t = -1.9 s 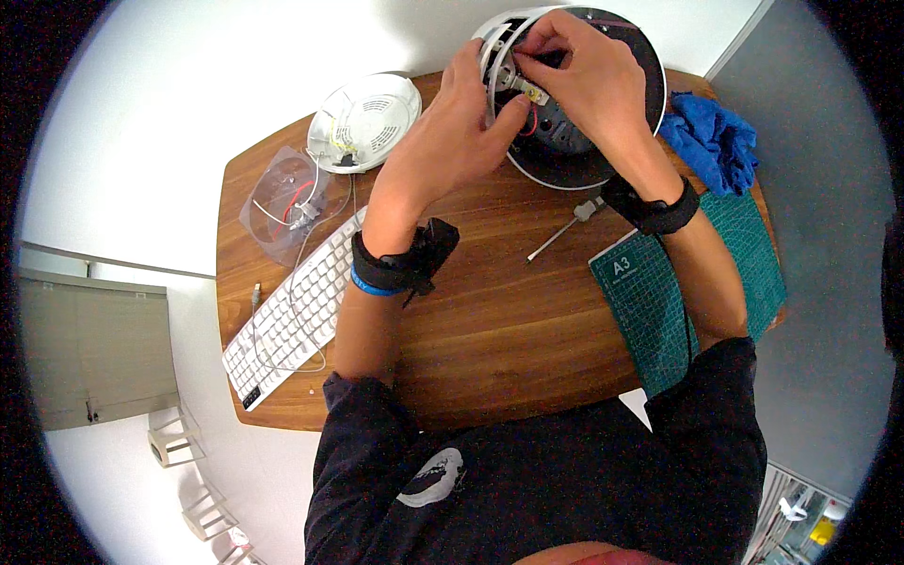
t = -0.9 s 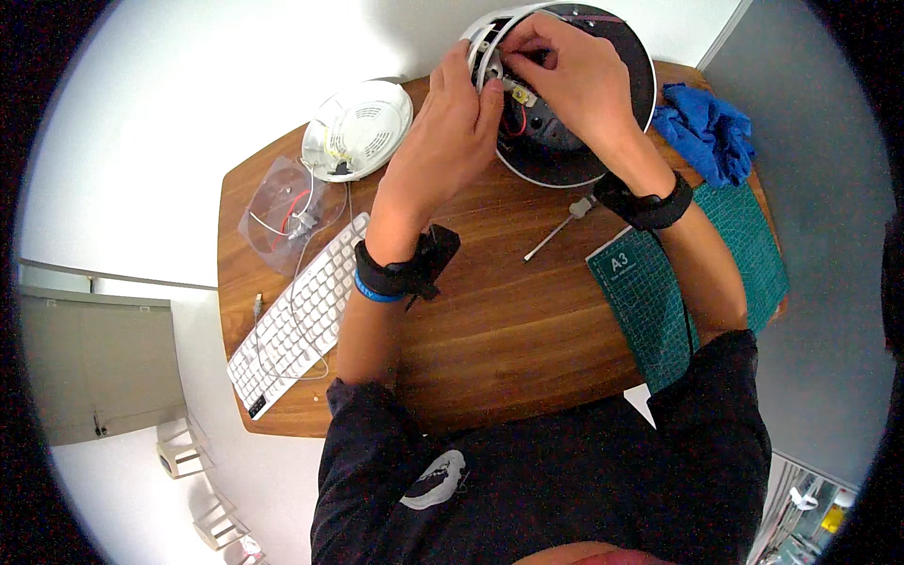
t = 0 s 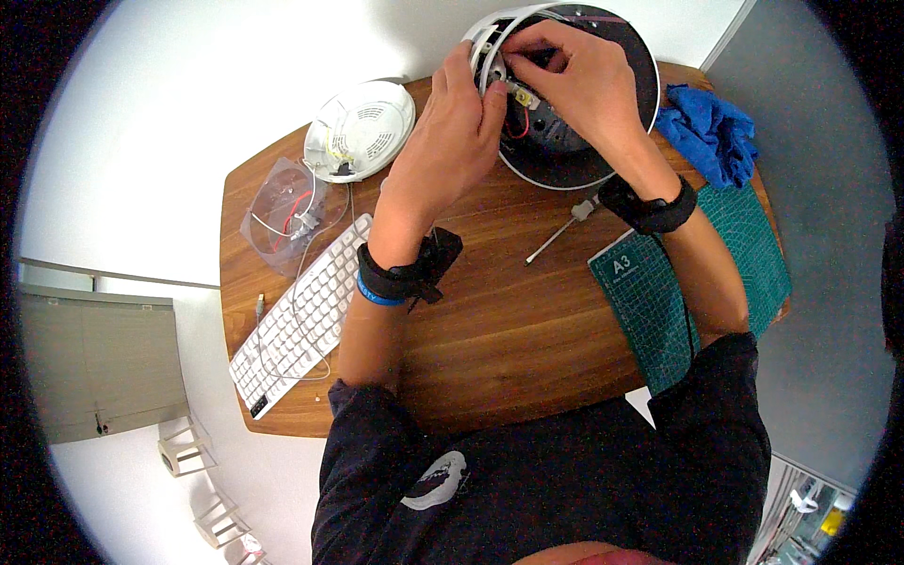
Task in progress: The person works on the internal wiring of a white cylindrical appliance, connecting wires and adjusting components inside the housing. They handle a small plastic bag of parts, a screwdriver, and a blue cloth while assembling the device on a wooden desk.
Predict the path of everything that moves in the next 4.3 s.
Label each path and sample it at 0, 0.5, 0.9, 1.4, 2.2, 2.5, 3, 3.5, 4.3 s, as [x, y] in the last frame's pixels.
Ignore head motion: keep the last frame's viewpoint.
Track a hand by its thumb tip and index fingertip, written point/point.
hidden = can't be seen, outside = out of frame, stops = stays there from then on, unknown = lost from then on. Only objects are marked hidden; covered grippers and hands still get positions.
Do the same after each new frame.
left hand: [503, 88]/[471, 46] [505, 89]/[472, 46] [500, 87]/[477, 46] [505, 90]/[472, 46] [506, 90]/[474, 42] [512, 90]/[480, 31] [515, 89]/[488, 26] [512, 89]/[483, 32] [533, 107]/[484, 39]
right hand: [512, 59]/[511, 44] [514, 64]/[509, 48] [514, 62]/[509, 46] [514, 61]/[511, 46] [509, 55]/[517, 48] [517, 52]/[532, 47] [522, 50]/[531, 40] [523, 56]/[527, 45] [530, 52]/[539, 40]

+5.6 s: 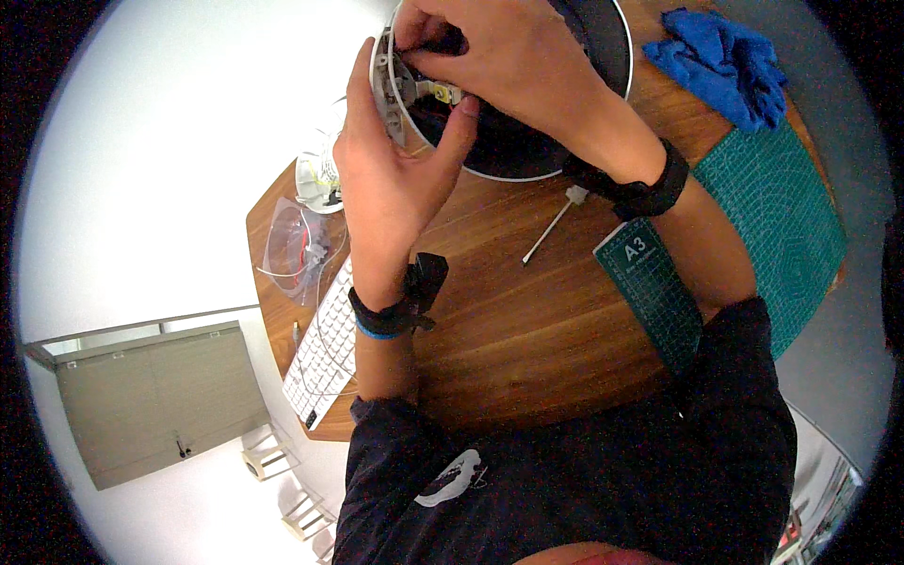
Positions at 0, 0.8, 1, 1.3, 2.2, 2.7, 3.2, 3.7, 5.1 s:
left hand: [472, 107]/[377, 44] [469, 102]/[375, 39] [466, 103]/[373, 40] [466, 102]/[374, 37] [462, 100]/[374, 43] [461, 100]/[376, 42] [450, 100]/[372, 43] [429, 105]/[366, 46] [440, 99]/[378, 38]
right hand: [414, 45]/[425, 23] [424, 37]/[438, 18] [421, 39]/[438, 18] [421, 36]/[439, 11] [421, 35]/[437, 19] [424, 35]/[441, 18] [413, 24]/[434, 18] [409, 18]/[432, 16] [409, 31]/[429, 14]

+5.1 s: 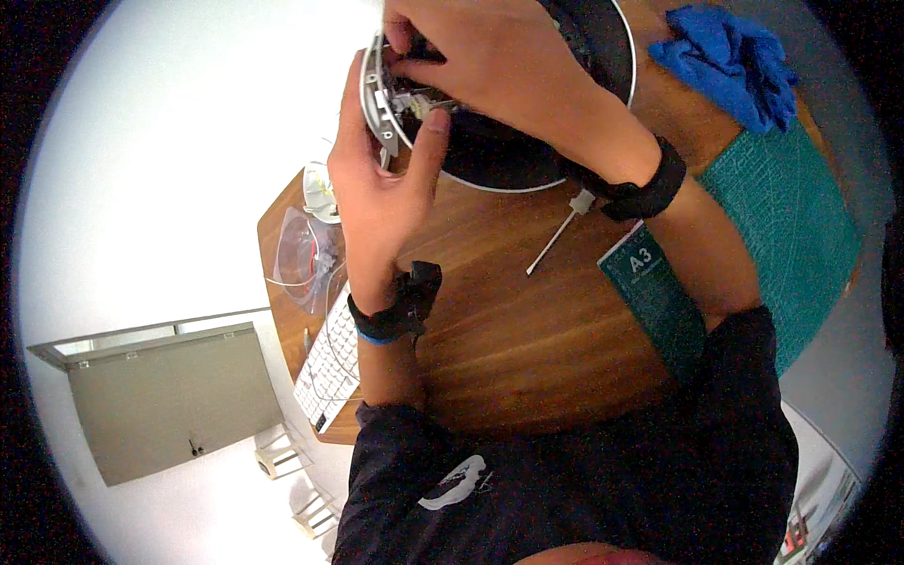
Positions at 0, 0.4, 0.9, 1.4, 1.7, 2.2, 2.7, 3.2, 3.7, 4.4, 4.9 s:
left hand: [436, 112]/[372, 51] [375, 105]/[363, 59] [370, 109]/[352, 68] [363, 106]/[360, 65] [365, 105]/[364, 63] [388, 105]/[370, 61] [410, 110]/[375, 58] [436, 115]/[369, 64] [435, 115]/[371, 65] [444, 112]/[372, 63] [445, 115]/[373, 63]
right hand: [400, 45]/[418, 27] [411, 49]/[427, 21] [401, 51]/[422, 29] [402, 47]/[422, 28] [402, 45]/[421, 26] [398, 43]/[423, 29] [397, 47]/[418, 33] [398, 44]/[420, 34] [400, 51]/[417, 37] [415, 52]/[422, 45] [418, 64]/[419, 49]

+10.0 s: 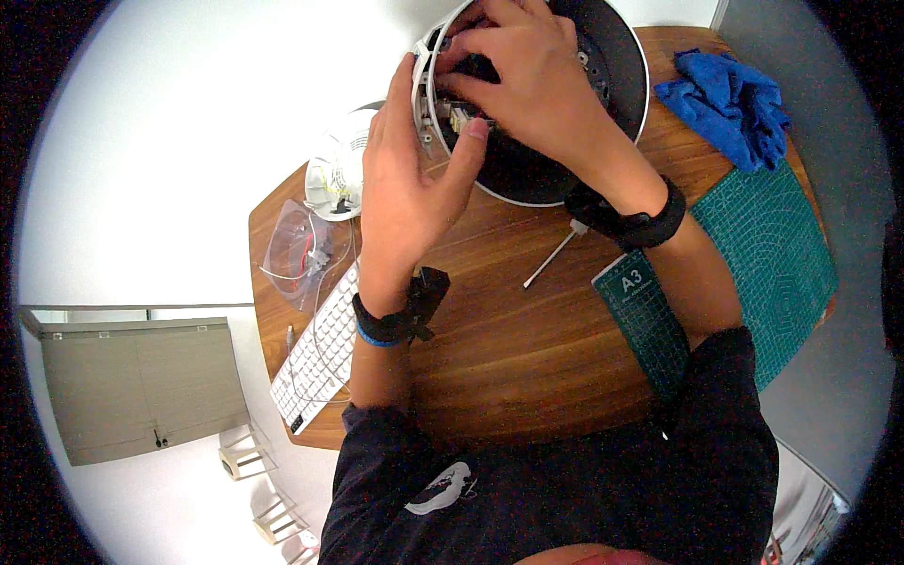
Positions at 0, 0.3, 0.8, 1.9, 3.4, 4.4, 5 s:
left hand: [481, 131]/[413, 65] [479, 130]/[412, 64] [479, 131]/[411, 67] [477, 128]/[413, 63] [478, 130]/[413, 62] [464, 147]/[406, 58] [432, 148]/[404, 57]
right hand: [457, 74]/[462, 60] [455, 73]/[460, 60] [455, 74]/[457, 59] [456, 75]/[454, 61] [454, 72]/[454, 58] [462, 66]/[457, 53] [464, 104]/[442, 57]

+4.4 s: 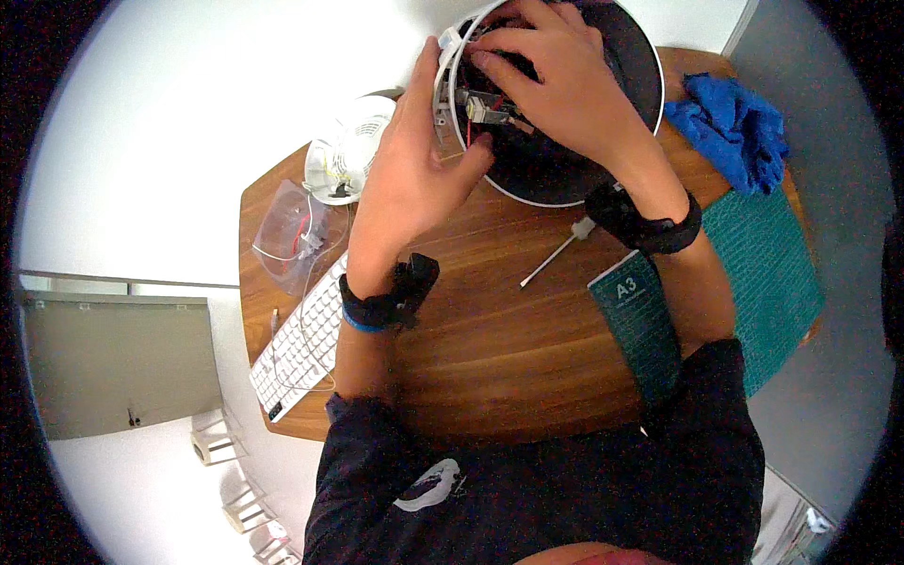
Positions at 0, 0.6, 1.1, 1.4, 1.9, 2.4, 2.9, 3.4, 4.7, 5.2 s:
white cylindrical rice cooker housing: [551, 99] [540, 101] [472, 117] [436, 117] [445, 128] [450, 127] [457, 124] [456, 125] [459, 132] [477, 127]
left hand: [479, 141]/[434, 46] [447, 138]/[432, 45] [386, 130]/[401, 35] [373, 138]/[406, 48] [422, 163]/[437, 59] [441, 154]/[418, 62] [439, 153]/[438, 61] [419, 147]/[439, 57] [453, 143]/[451, 59] [522, 171]/[479, 23]
right hand: [491, 61]/[485, 48] [488, 98]/[471, 50] [473, 130]/[444, 53] [501, 174]/[454, 78] [568, 217]/[514, 172] [535, 153]/[490, 63] [543, 129]/[499, 50] [543, 131]/[503, 53] [548, 135]/[497, 77] [553, 143]/[508, 57]

